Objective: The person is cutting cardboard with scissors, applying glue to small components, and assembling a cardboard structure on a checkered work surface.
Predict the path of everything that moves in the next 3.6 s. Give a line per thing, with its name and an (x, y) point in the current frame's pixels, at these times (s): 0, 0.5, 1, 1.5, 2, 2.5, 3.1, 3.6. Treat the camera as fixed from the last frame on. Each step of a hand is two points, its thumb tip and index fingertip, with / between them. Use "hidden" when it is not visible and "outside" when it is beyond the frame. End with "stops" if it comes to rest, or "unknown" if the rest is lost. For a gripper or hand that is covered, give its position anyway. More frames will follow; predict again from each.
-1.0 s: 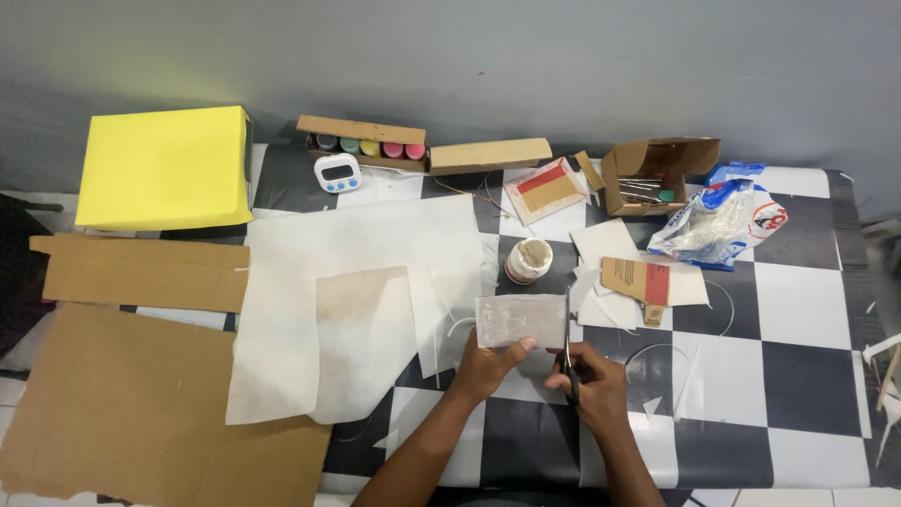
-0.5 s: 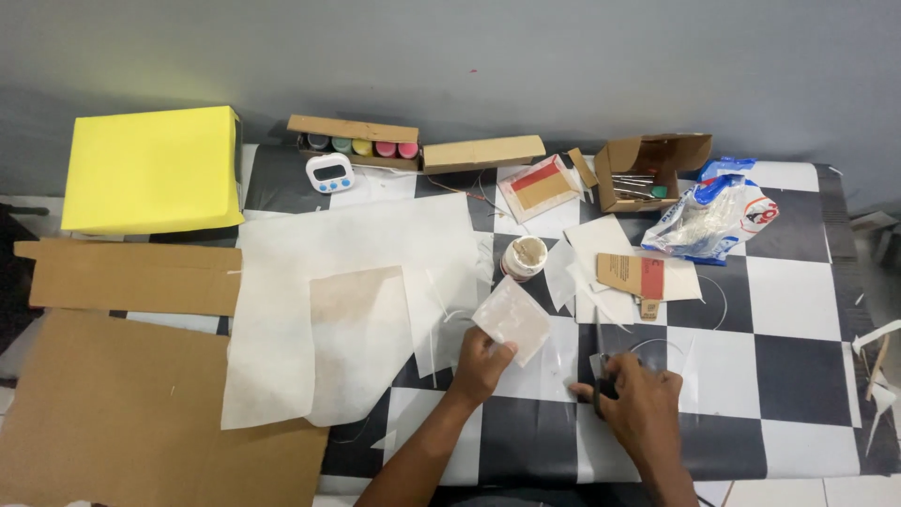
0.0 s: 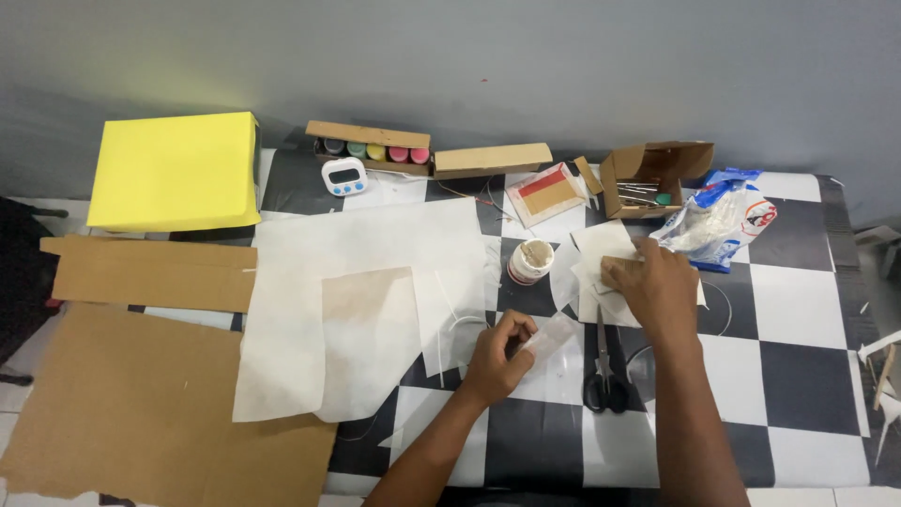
white square panel: (602, 252) (598, 257) (546, 205) (538, 200) (535, 197) (534, 197) (558, 216) (563, 227)
red and brown panel with white border: (546, 194) (546, 194) (546, 194) (546, 194) (496, 198) (497, 200) (526, 225) (530, 234)
right hand: (613, 271)/(635, 244) (598, 271)/(622, 227) (567, 183)/(557, 170) (522, 222)/(557, 190) (521, 214)/(555, 183) (517, 215)/(550, 178) (554, 248)/(572, 208) (549, 261)/(578, 216)

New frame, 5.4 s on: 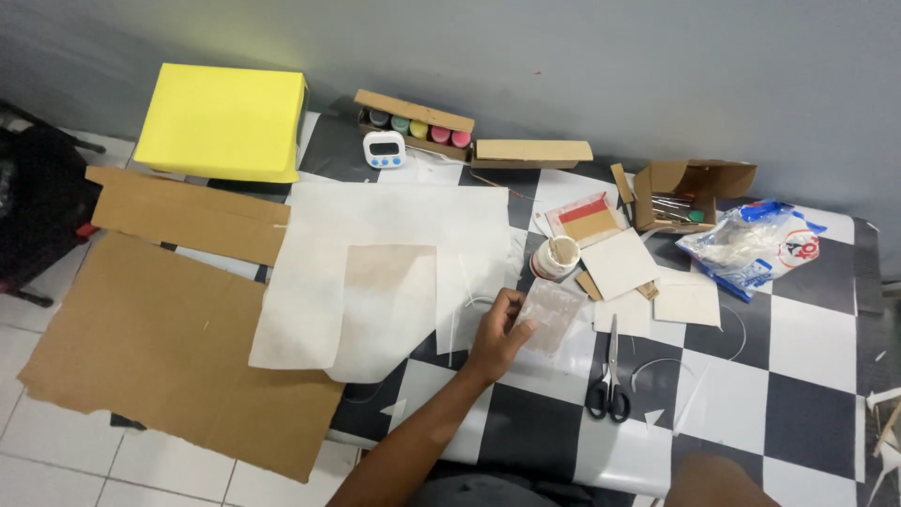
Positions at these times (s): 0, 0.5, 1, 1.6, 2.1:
black-handled scissors: (610, 377) (610, 377) (610, 377) (606, 371) (622, 362)

